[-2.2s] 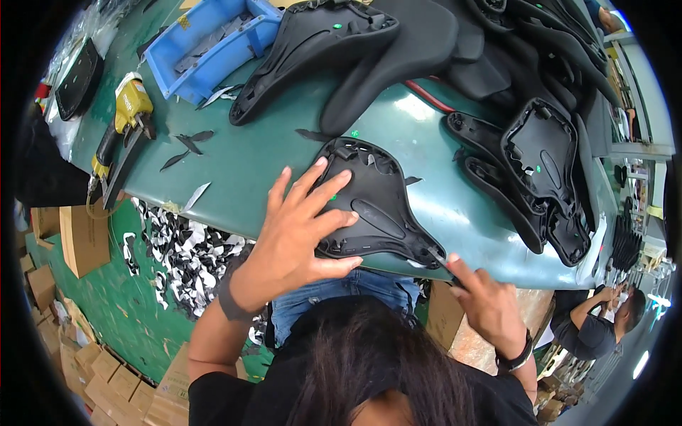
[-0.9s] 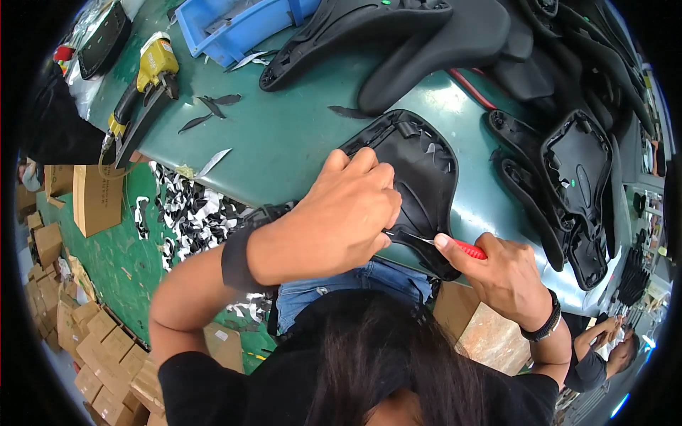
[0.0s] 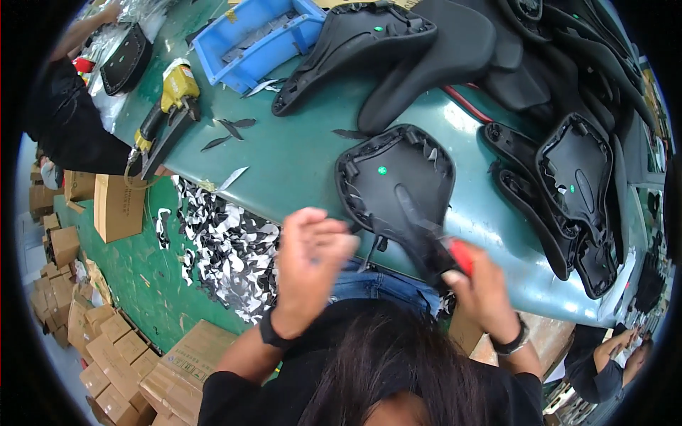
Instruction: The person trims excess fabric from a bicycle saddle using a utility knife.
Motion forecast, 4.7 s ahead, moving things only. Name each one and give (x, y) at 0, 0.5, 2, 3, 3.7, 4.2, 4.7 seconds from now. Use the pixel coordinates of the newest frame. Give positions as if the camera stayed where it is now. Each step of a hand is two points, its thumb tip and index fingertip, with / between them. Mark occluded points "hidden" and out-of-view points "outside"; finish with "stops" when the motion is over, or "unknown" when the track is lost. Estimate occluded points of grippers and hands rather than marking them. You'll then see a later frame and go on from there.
red utility knife: (454, 251) (463, 223) (457, 258) (486, 261) (419, 250) (458, 259) (479, 141)
black bicycle saddle: (401, 195) (423, 201) (422, 192) (405, 194) (366, 201) (380, 214) (416, 203)
left hand: (347, 239)/(326, 218) (411, 205)/(410, 192) (429, 217)/(400, 235) (369, 209)/(365, 165) (343, 218)/(319, 197) (353, 233)/(323, 210) (412, 259)/(416, 299)
right hand: (447, 280)/(455, 247) (457, 244)/(463, 212) (454, 280)/(468, 241) (469, 280)/(493, 243) (419, 272)/(433, 230) (432, 282)/(459, 237) (460, 165)/(467, 136)

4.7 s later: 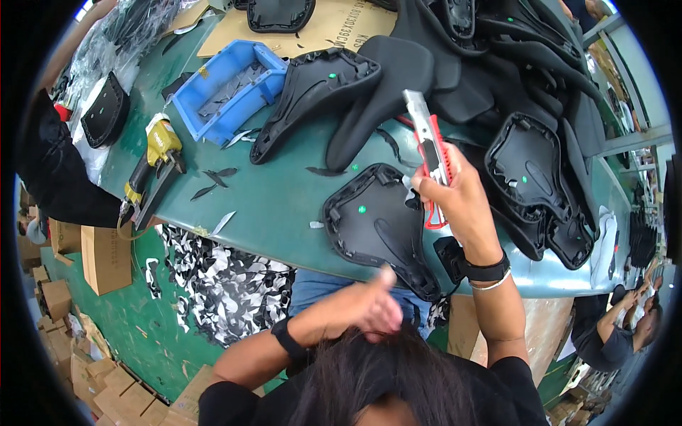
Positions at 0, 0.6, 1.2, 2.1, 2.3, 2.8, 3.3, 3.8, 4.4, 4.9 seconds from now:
red utility knife: (430, 158) (468, 203) (451, 247) (497, 217) (458, 233) (435, 263) (451, 268) (445, 246) (491, 262) (468, 242)
black bicycle saddle: (379, 222) (395, 228) (278, 31) stops
black bicycle saddle: (314, 91) (314, 91) (314, 91) (325, 111) (353, 164) (397, 215) (398, 215) (401, 219) (399, 214) (387, 253)
left hand: (388, 269)/(400, 304) (413, 197)/(400, 196) (344, 139)/(355, 150) (304, 129)/(284, 118) (360, 186)/(356, 175) (377, 263)/(381, 224) (375, 261)/(381, 229) (387, 263)/(391, 233) (383, 249)/(366, 207) (373, 228)/(385, 195)
right hand: (417, 181)/(420, 155) (463, 226)/(470, 178) (440, 262)/(454, 222) (468, 219)/(491, 206) (436, 244)/(452, 217) (440, 283)/(436, 243) (462, 286)/(435, 262) (448, 270)/(450, 230) (471, 281)/(484, 250) (449, 257)/(458, 232)

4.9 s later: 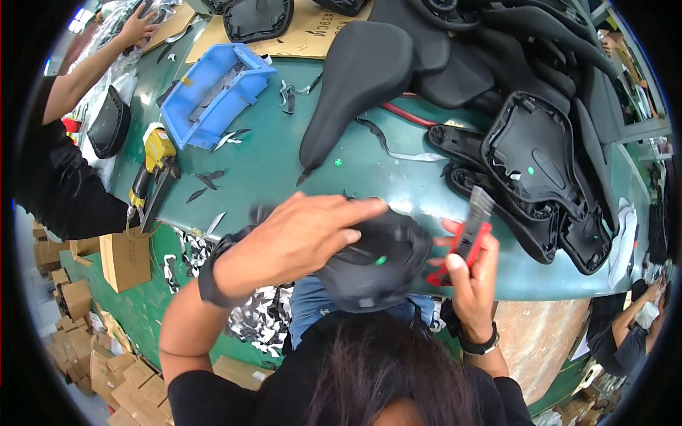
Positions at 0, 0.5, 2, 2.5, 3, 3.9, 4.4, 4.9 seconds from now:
red utility knife: (467, 241) (419, 243) (421, 269) (399, 279) (408, 217) (468, 183) (437, 237) (441, 171)
black bicycle saddle: (368, 253) (343, 234) (335, 231) (343, 245) (353, 238) (378, 217) (377, 214) (346, 83)
left hand: (353, 226)/(367, 190) (392, 245)/(380, 242) (323, 255)/(306, 232) (337, 272)/(312, 257) (347, 270)/(322, 256) (402, 186)/(392, 188) (316, 136)/(329, 156) (353, 150)/(347, 131)
right hand: (444, 257)/(457, 229) (416, 257)/(422, 231) (420, 288)/(429, 251) (397, 304)/(415, 256) (383, 237)/(424, 181) (462, 216)/(473, 161) (426, 256)/(445, 210) (391, 186)/(425, 151)

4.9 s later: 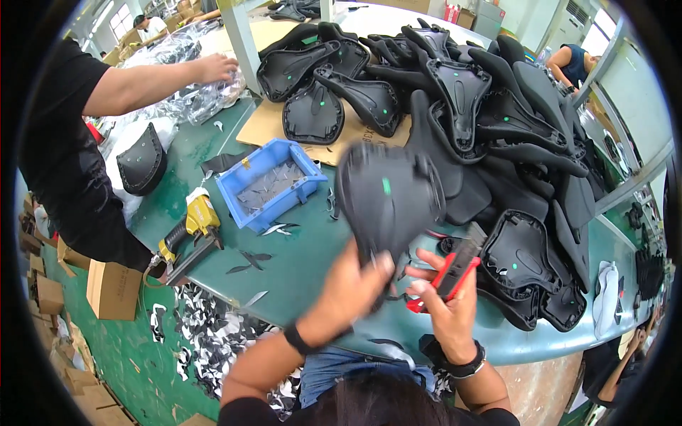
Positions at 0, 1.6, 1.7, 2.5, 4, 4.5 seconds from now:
red utility knife: (452, 273) (438, 347) (441, 350) (427, 333) (426, 324) (421, 358)
black bicycle saddle: (445, 176) (381, 288) (381, 288) (383, 294) (366, 313) (374, 322)
left hand: (396, 259)/(386, 242) (377, 327)/(378, 293) (376, 328)/(378, 294) (357, 328)/(368, 293) (355, 339)/(338, 320) (359, 346)/(342, 331)
right hand: (417, 284)/(441, 259) (438, 360)/(430, 330) (442, 364)/(433, 334) (439, 346)/(406, 328) (426, 339)/(433, 310) (420, 370)/(432, 337)

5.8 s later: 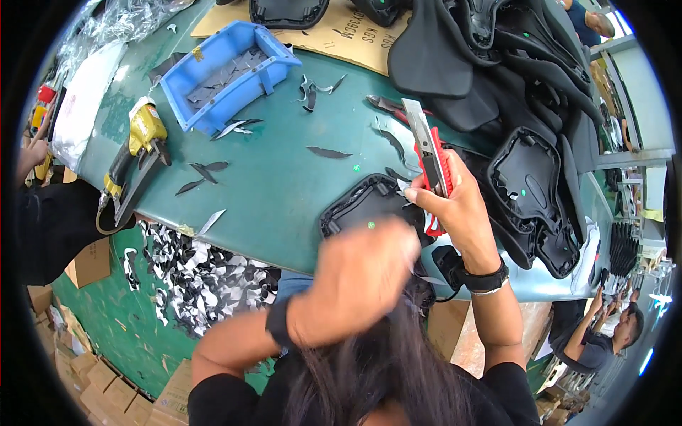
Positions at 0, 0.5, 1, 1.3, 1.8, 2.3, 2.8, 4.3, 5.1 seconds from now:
red utility knife: (430, 162) (437, 220) (427, 218) (533, 210) (482, 214) (444, 246) (435, 273) (415, 254) (429, 255)
black bicycle saddle: (375, 218) (388, 239) (380, 233) outside outside hidden hidden hidden hidden
black bicycle saddle: (477, 21) (477, 21) (477, 21) (477, 21) outside (366, 208) (371, 205) (385, 187) (366, 221)
left hand: (412, 249)/(395, 252) (407, 208)/(392, 209) (362, 203)/(342, 185) outside outside (374, 289)/(371, 299) (376, 240)/(375, 233) (396, 163)/(387, 154) (354, 230)/(349, 230)
right hand: (409, 192)/(420, 165) (445, 248)/(446, 203) (410, 238)/(430, 219) (502, 201)/(526, 190) (456, 225)/(476, 210) (432, 258)/(441, 239) (431, 285)/(415, 260) (413, 250)/(409, 230) (429, 274)/(436, 232)

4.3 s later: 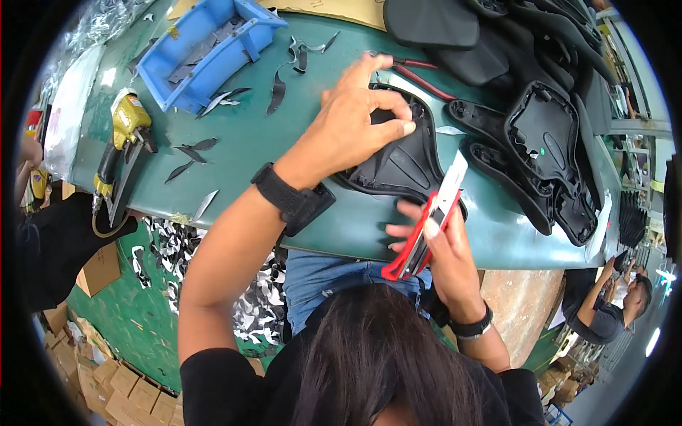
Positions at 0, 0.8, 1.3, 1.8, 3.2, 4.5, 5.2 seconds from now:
red utility knife: (432, 222) (448, 222) (435, 238) (451, 228) (472, 198) (465, 219) (432, 224)
black bicycle saddle: (394, 149) (377, 186) (383, 212) (371, 199) (388, 190) (411, 199) (337, 206)
left hand: (405, 121)/(394, 112) (363, 198)/(358, 199) (372, 178)/(352, 159) (351, 158)/(343, 156) (426, 192)/(416, 193) (400, 164)/(402, 165) (336, 229)/(314, 207)
right hand: (429, 217)/(422, 196) (449, 244)/(455, 195) (434, 259)/(439, 222) (451, 246)/(440, 214) (468, 222)/(478, 183) (466, 241)/(471, 199) (430, 246)/(438, 202)

